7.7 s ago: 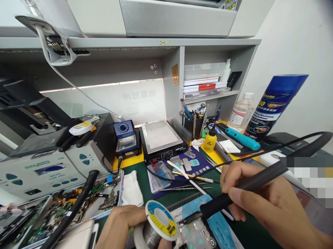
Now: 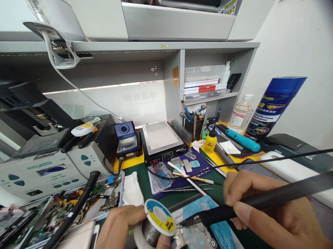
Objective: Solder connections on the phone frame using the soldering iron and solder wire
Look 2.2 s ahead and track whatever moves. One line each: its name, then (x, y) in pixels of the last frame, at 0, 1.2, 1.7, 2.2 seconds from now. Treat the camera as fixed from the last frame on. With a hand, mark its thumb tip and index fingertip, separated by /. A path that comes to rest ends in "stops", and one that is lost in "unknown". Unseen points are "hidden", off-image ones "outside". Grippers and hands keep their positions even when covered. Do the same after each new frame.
black soldering iron: (252, 203) (233, 189) (238, 206) (240, 194)
right hand: (229, 198)/(233, 212) (238, 196)/(222, 188) (257, 217)/(255, 210) (246, 199)/(241, 196)

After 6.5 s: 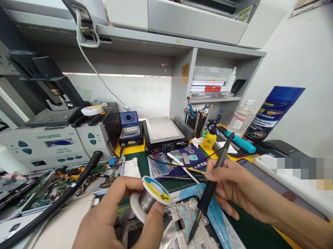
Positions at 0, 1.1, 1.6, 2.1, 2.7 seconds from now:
black soldering iron: (211, 185) (228, 193) (225, 198) stops
right hand: (203, 174)/(215, 180) (225, 190)/(223, 191) (223, 195)/(221, 193) stops

